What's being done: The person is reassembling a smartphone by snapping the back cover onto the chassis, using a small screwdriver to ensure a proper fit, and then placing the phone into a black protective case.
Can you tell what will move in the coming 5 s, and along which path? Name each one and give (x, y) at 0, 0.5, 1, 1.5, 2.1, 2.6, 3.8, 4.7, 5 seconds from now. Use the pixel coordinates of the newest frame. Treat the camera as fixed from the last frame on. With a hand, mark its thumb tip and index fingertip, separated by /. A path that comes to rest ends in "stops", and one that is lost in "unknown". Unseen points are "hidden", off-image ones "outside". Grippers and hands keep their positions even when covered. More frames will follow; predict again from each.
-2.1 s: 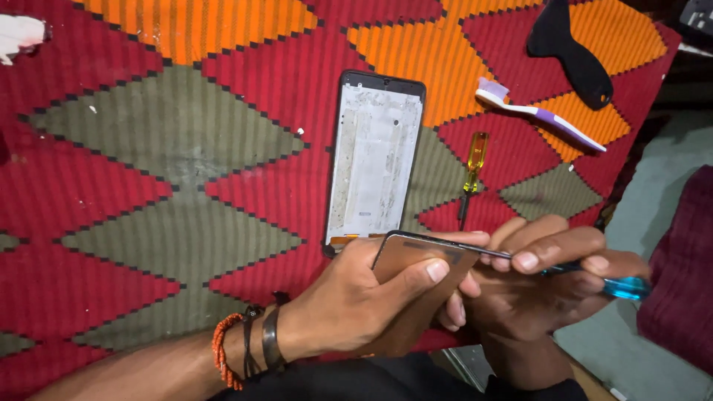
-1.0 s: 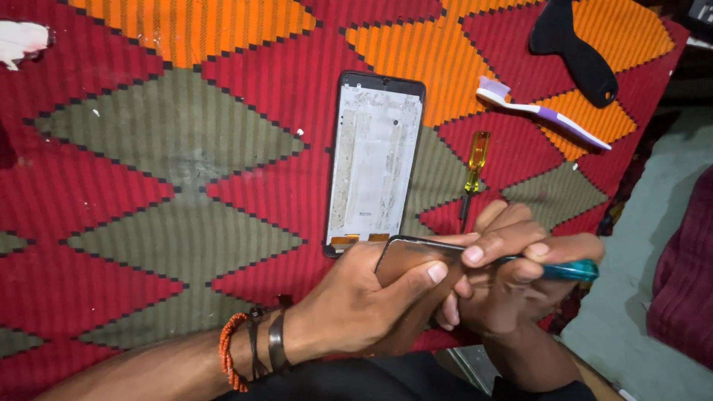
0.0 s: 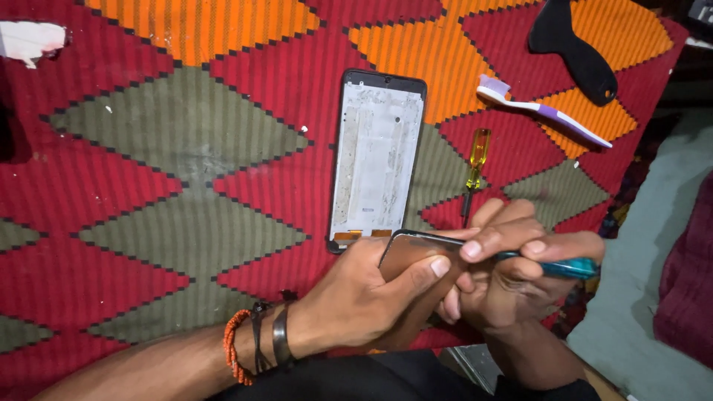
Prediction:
phone screen panel with copper-colored back: (414, 285) (423, 288) (415, 283) (414, 280) (412, 278) (416, 278) (327, 190) (399, 189) (415, 188)
blue-handled screwdriver: (521, 261) (552, 275) (516, 263) (513, 267) (496, 264) (509, 267) (535, 254) (575, 243) (563, 278)
left hand: (449, 257)/(463, 300) (451, 264)/(472, 302) (445, 257)/(448, 303) (449, 258)/(451, 298) (444, 260)/(429, 290) (444, 262)/(450, 290) (301, 107)/(336, 46) (413, 185)/(388, 128) (428, 233)/(398, 131)
right hand: (524, 270)/(533, 256) (561, 284)/(553, 273) (485, 272)/(528, 260) (508, 283)/(523, 256) (461, 258)/(508, 260) (501, 272)/(524, 274) (578, 265)/(523, 227) (530, 251)/(550, 240) (501, 283)/(539, 274)

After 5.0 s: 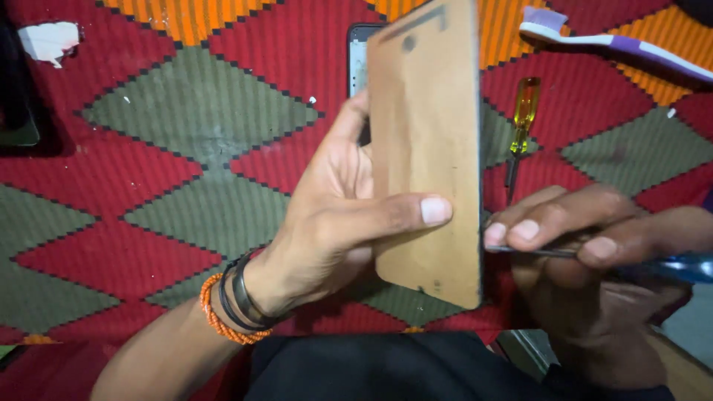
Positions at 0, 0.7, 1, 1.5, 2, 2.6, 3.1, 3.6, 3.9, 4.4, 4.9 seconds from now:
phone screen panel with copper-colored back: (427, 158) (437, 146) (437, 146) (434, 153) (448, 165) (449, 165) (459, 177) (452, 171) (452, 174) (446, 164) (456, 176)
blue-handled screwdriver: (624, 263) (605, 275) (605, 272) (601, 236) (594, 215) (623, 233) (611, 209) (590, 227) (589, 233) (616, 245) (642, 213)
left hand: (434, 210)/(411, 93) (454, 216)/(430, 94) (458, 218)/(429, 93) (453, 218)/(425, 103) (462, 224)/(437, 108) (465, 228)/(439, 109) (474, 236)/(452, 120) (466, 230)/(446, 116) (466, 232)/(446, 118) (465, 220)/(445, 116) (476, 239)/(457, 129)
right hand: (539, 267)/(590, 258) (542, 249)/(497, 240) (532, 249)/(509, 246) (515, 243)/(547, 229) (519, 229)/(537, 223) (536, 245)/(564, 233) (530, 236)/(542, 224) (515, 252)/(522, 249) (516, 256)/(521, 255) (523, 253)/(542, 250) (557, 226)/(564, 222)

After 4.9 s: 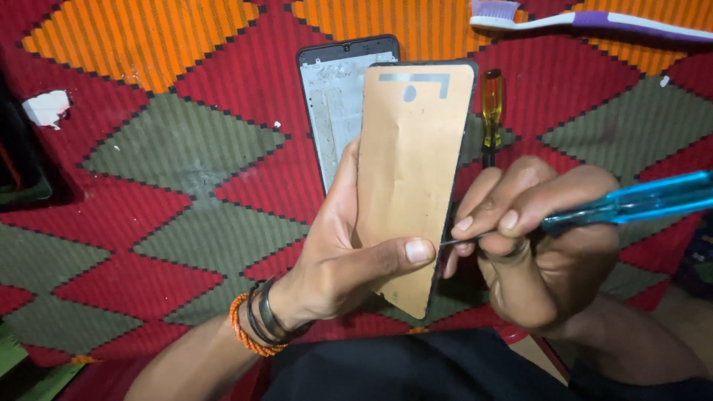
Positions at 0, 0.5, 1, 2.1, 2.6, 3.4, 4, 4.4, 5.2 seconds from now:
phone screen panel with copper-colored back: (410, 187) (405, 186) (391, 177) (387, 179) (392, 181) (371, 164) (353, 154) (346, 157) (342, 153)
blue-handled screwdriver: (579, 214) (582, 235) (601, 284) (571, 258) (572, 276) (559, 237) (553, 250) (511, 207) (528, 236)
left hand: (425, 250)/(414, 137) (425, 255)/(404, 145) (418, 257)/(391, 133) (418, 256)/(389, 128) (396, 221)/(385, 134) (363, 192)/(367, 125) (353, 185)/(342, 116) (360, 193)/(336, 115) (366, 213)/(334, 131)
right hand: (494, 234)/(510, 226) (498, 263)/(513, 248) (505, 277)/(532, 272) (482, 267)/(498, 257) (477, 277)/(497, 273) (473, 253)/(496, 248) (457, 250)/(469, 241) (449, 233)/(461, 222) (446, 243)/(463, 232)

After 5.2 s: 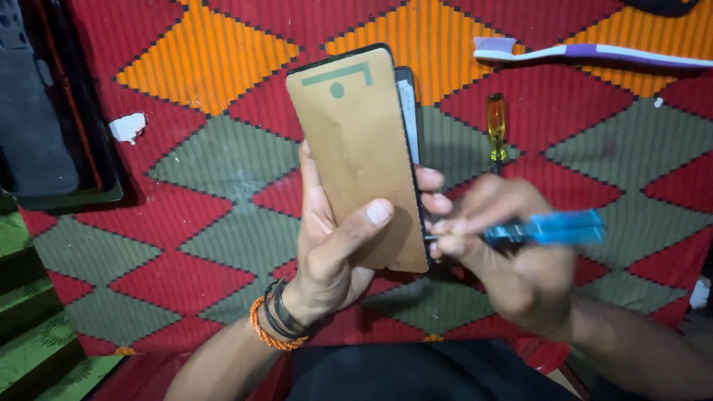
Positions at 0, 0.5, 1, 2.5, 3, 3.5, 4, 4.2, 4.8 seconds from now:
phone screen panel with copper-colored back: (363, 160) (362, 162) (359, 159) (362, 167) (389, 188) (423, 225) (392, 188) (379, 178) (380, 192)
blue-handled screwdriver: (524, 232) (513, 227) (489, 200) (501, 240) (492, 197) (498, 207) (648, 131) (627, 89) (585, 137)
left hand: (383, 208)/(357, 144) (370, 193)/(357, 149) (374, 186)/(360, 146) (409, 206)/(359, 143) (326, 233)/(389, 159) (339, 299)/(385, 229) (404, 221)/(418, 163) (396, 213)/(402, 163) (378, 215)/(402, 165)
right hand: (452, 239)/(467, 229) (443, 236)/(462, 230) (442, 221)/(460, 211) (429, 231)/(444, 229) (432, 213)/(442, 203) (442, 225)/(443, 204) (614, 133)/(582, 140) (597, 112)/(574, 120) (573, 151)/(600, 140)

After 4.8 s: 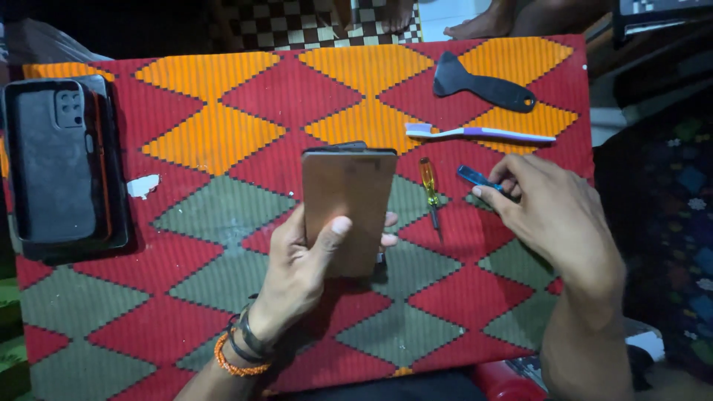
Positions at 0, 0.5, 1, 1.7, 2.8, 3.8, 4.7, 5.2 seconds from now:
phone screen panel with copper-colored back: (345, 212) (399, 242) (366, 248) (331, 206) (341, 204) stops
left hand: (344, 223)/(360, 197) (394, 262)/(400, 235) (331, 242)/(342, 235) (300, 198)/(305, 191) (341, 293)/(327, 174) (344, 291)/(331, 177) (345, 298)/(334, 178) (347, 283)/(334, 177)
right hand: (479, 193)/(496, 185) (444, 222)/(449, 220) (386, 288)/(369, 278) (354, 259)/(330, 251) (381, 246)/(334, 244) (353, 268)/(338, 241) (376, 242)/(370, 213) (379, 255)/(369, 211)

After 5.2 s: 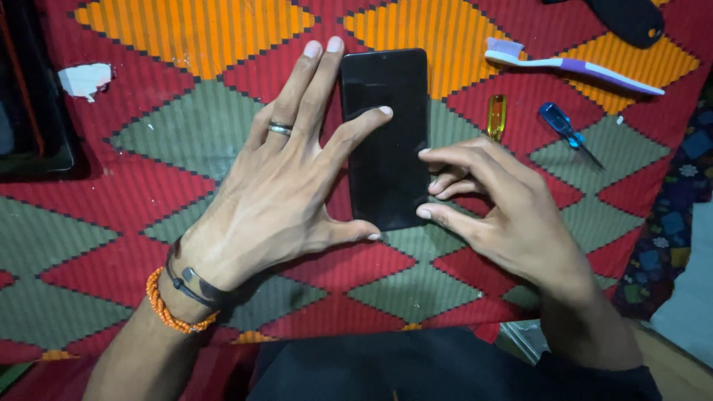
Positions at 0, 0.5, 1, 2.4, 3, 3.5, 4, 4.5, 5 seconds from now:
phone screen panel with copper-colored back: (387, 139) (384, 139) (384, 140) (391, 150) (404, 173) (404, 193) (405, 212) (431, 178) (417, 158)
smartphone chassis with silver inner plate: hidden hidden hidden (393, 152) (404, 173) (404, 193) (405, 212) (431, 178) (417, 158)
left hand: (375, 242)/(385, 107) (374, 240)/(384, 106) (374, 243)/(385, 107) (374, 245)/(403, 118) (380, 171)/(358, 74) (380, 186)/(361, 157) (378, 196)/(361, 194) (433, 149)/(447, 143) (390, 141)/(404, 102)
right hand: (423, 217)/(421, 160) (428, 202)/(420, 164) (429, 214)/(424, 194) (429, 210)/(436, 167) (422, 207)/(431, 184) (418, 212)/(415, 187) (404, 254)/(407, 194) (426, 218)/(452, 187) (409, 210)/(421, 165)

